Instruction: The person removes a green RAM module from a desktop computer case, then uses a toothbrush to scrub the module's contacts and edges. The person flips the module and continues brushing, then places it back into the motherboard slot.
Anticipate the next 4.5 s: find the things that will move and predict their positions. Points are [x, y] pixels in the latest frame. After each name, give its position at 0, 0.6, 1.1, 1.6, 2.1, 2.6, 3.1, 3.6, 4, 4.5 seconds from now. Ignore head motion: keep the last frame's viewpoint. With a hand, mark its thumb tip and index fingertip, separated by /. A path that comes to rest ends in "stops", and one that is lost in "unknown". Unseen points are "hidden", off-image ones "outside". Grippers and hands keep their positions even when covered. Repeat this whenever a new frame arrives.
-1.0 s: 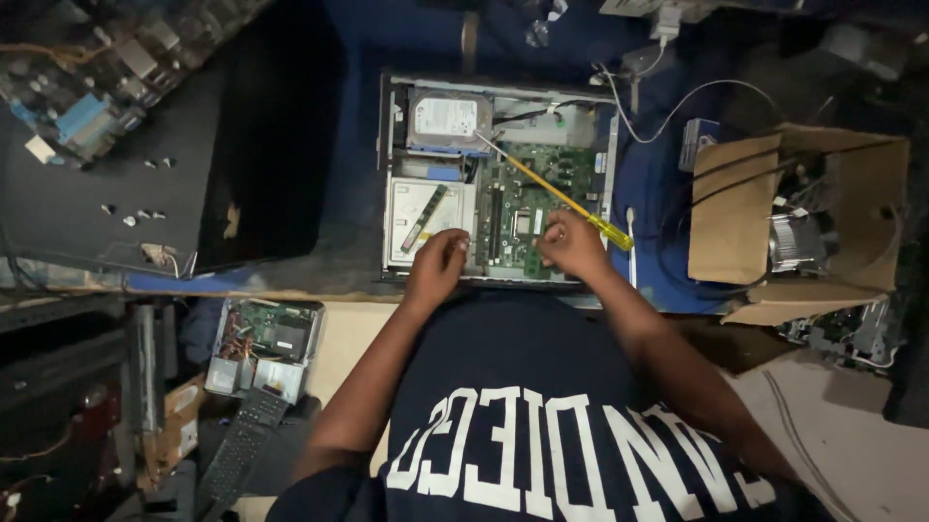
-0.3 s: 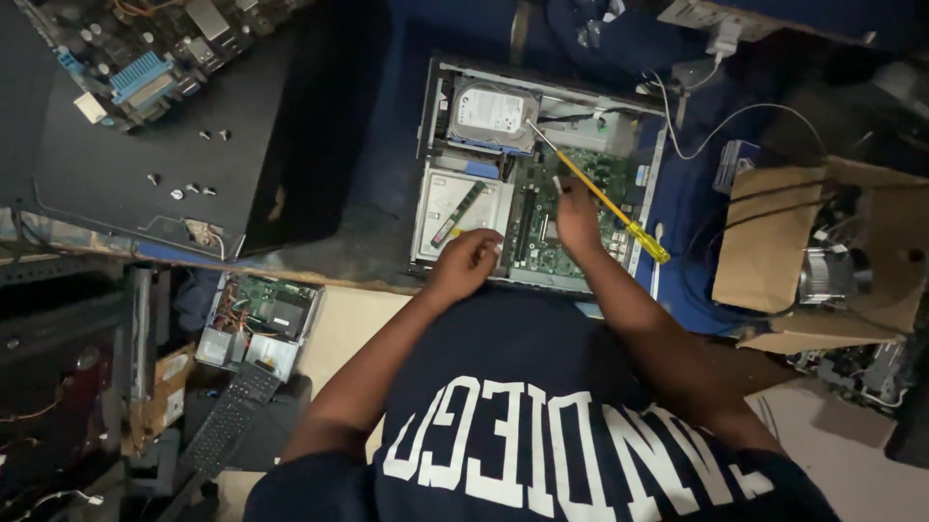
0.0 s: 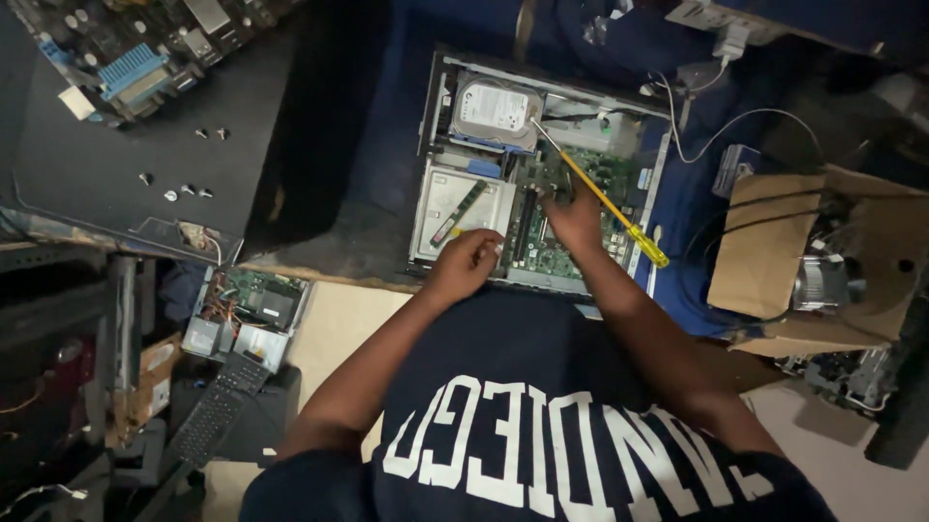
green RAM module with white label: [547, 220] [537, 219] [545, 237] [533, 246] [548, 240] [535, 232] [531, 234] stops
right hand: [533, 182]/[557, 163] [531, 175]/[556, 160] [517, 261]/[533, 232] [515, 270]/[529, 234] [538, 222]/[541, 222] [528, 225]/[536, 225] stops

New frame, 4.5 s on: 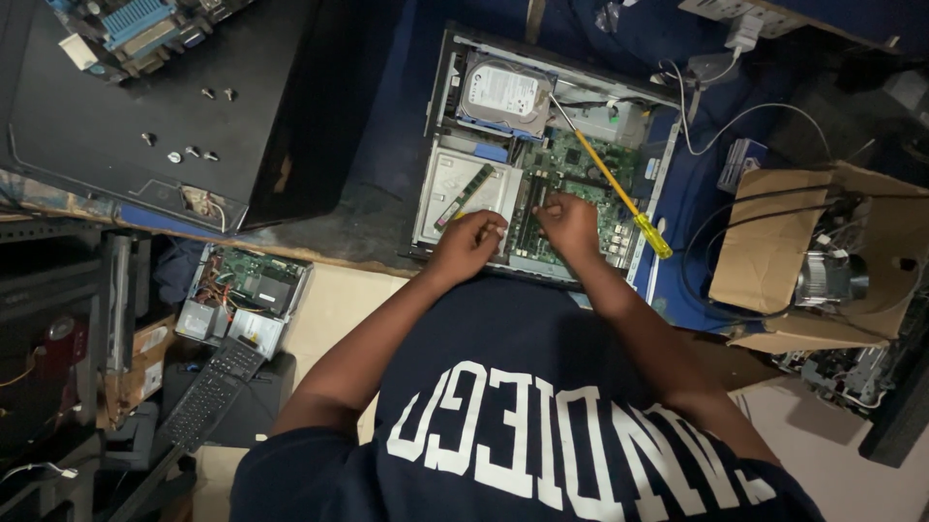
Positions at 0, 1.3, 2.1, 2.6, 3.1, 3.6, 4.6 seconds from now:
left hand: [502, 231]/[507, 224] [506, 228]/[509, 220] [503, 230]/[510, 221] [503, 229]/[511, 219] [469, 213]/[463, 193] [498, 240]/[507, 234] [502, 209]/[502, 188]
right hand: [530, 202]/[538, 200] [524, 235]/[538, 178] [524, 241]/[539, 175] [523, 243]/[537, 178] [528, 238]/[550, 200] [533, 249]/[543, 221] [529, 207]/[538, 174]

